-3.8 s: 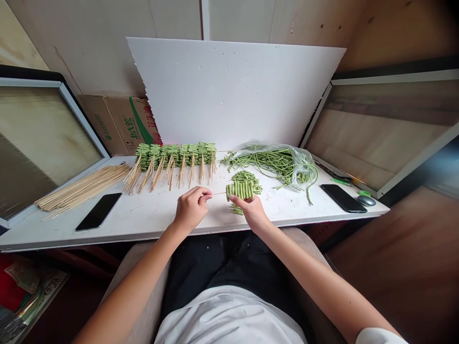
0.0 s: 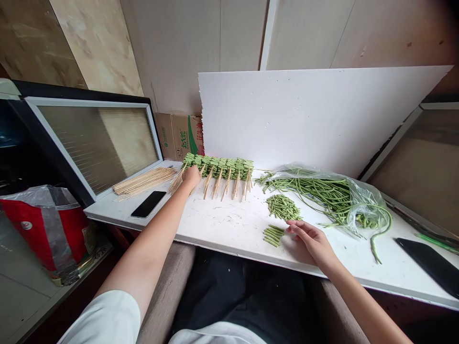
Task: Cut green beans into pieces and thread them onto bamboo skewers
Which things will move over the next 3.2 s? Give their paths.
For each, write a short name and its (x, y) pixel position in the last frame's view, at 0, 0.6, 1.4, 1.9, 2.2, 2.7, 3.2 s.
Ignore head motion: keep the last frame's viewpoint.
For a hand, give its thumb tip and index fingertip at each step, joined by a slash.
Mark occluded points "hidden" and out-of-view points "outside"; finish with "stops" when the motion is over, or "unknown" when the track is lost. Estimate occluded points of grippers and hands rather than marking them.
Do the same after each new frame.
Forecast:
left hand: (201, 177)/(199, 177) (198, 179)/(196, 179) (200, 180)/(197, 178) (198, 179)/(196, 178) (206, 174)/(201, 178) (211, 181)/(209, 179) (209, 180)/(210, 180)

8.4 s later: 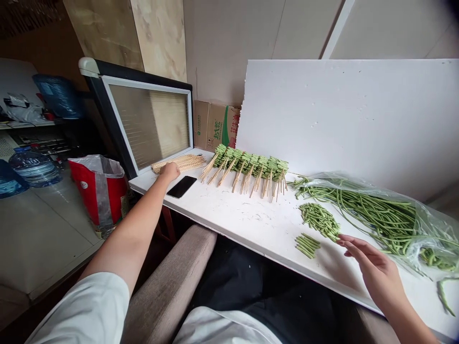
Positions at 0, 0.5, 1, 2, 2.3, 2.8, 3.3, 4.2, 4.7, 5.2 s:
bamboo skewer: hidden hidden hidden (285, 181) (309, 199) (307, 203) (313, 204) (309, 207) (315, 208) (313, 211)
cut green bean piece: hidden hidden hidden (386, 211) (418, 219) (414, 221) (408, 222) (394, 221) (406, 221) (384, 222)
right hand: (345, 242)/(339, 238) (342, 240)/(337, 237) (321, 240)/(315, 236) (385, 219)/(371, 213) (425, 221)/(403, 214) (418, 225)/(398, 216) (411, 227)/(399, 221) (391, 227)/(389, 222) (401, 224)/(399, 222) (382, 226)/(377, 228)

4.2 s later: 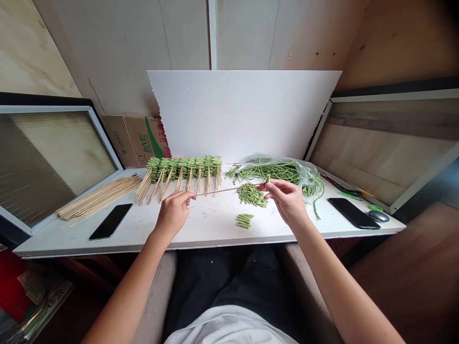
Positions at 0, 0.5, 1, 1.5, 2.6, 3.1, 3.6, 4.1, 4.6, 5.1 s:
bamboo skewer: (226, 190) (229, 190) (229, 192) (232, 195) (239, 198) (223, 185) (223, 186) (231, 190) stops
cut green bean piece: (268, 180) (273, 177) (264, 182) (258, 188) (248, 195) (231, 180) (231, 181) (234, 189) stops
cut green bean piece: hidden hidden hidden hidden hidden (244, 215) (251, 203) (268, 180) stops
left hand: (181, 203)/(195, 199) (181, 203)/(195, 199) (190, 203)/(200, 204) (190, 206)/(203, 204) (207, 207)/(212, 210) (198, 198)/(202, 202) (197, 199)/(200, 199) (197, 201)/(202, 202) stops
right hand: (266, 184)/(267, 181) (270, 180)/(272, 179) (262, 186)/(263, 188) (258, 189)/(260, 190) (246, 196)/(248, 196) (246, 212)/(245, 212) (246, 207)/(247, 205) (271, 181)/(267, 180) stops

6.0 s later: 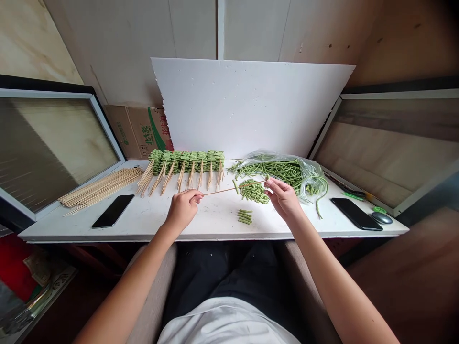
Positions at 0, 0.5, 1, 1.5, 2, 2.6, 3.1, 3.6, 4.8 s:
cut green bean piece: (236, 187) (239, 187) (239, 188) (240, 188) (239, 188) (243, 190) (242, 191) (242, 192) (231, 179)
cut green bean piece: (267, 177) (270, 177) (270, 177) (272, 177) (265, 178) (262, 183) (248, 191) (246, 192) (235, 178)
left hand: (190, 199)/(202, 198) (196, 200)/(206, 200) (198, 200)/(207, 201) (206, 198)/(210, 199) (196, 203)/(207, 203) (208, 199)/(212, 202) (207, 200)/(213, 204) (204, 202)/(212, 204) (200, 193)/(203, 195)
right hand: (266, 181)/(266, 179) (270, 178)/(270, 177) (270, 178)/(271, 179) (272, 176)/(272, 177) (264, 181)/(264, 182) (261, 181)/(262, 185) (249, 191)/(249, 192) (247, 192)/(247, 194) (249, 199)/(248, 200)

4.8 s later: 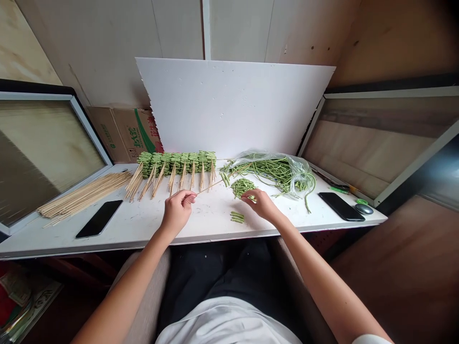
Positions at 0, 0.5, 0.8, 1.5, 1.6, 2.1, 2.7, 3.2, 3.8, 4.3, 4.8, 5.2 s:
bamboo skewer: (219, 183) (227, 186) (226, 188) (225, 189) (225, 190) (224, 189) (225, 191) stops
cut green bean piece: (223, 179) (231, 185) (231, 186) (229, 187) (229, 188) (229, 187) (229, 188) (231, 187) (230, 189) (232, 190) (233, 189) (230, 193)
cut green bean piece: (227, 178) (234, 185) (234, 185) (233, 187) (232, 187) (232, 186) (232, 187) (234, 186) (233, 188) (235, 189) (236, 188) (234, 191)
cut green bean piece: (249, 197) (265, 172) (265, 173) (263, 176) (262, 176) (261, 176) (259, 177) (260, 176) (256, 176) (260, 176) (251, 181) (244, 188)
left hand: (192, 195)/(195, 197) (194, 197)/(198, 199) (194, 198)/(198, 200) (193, 199)/(197, 201) (193, 199)/(197, 201) (191, 199)/(197, 201) (194, 200)/(199, 204) (200, 200)/(200, 202) (197, 201)/(201, 207) (197, 201)/(200, 204) (204, 202)/(205, 201) (197, 200)/(200, 204)
right hand: (241, 198)/(241, 199) (267, 174)/(262, 173) (266, 174)/(260, 174) (264, 175)/(259, 176) (264, 175)/(259, 176) (261, 175)/(257, 177) (260, 177)/(257, 177) (260, 176)/(259, 178) (256, 178)/(255, 182) (260, 177)/(259, 181) (251, 182)/(252, 188) (245, 186)/(248, 196)

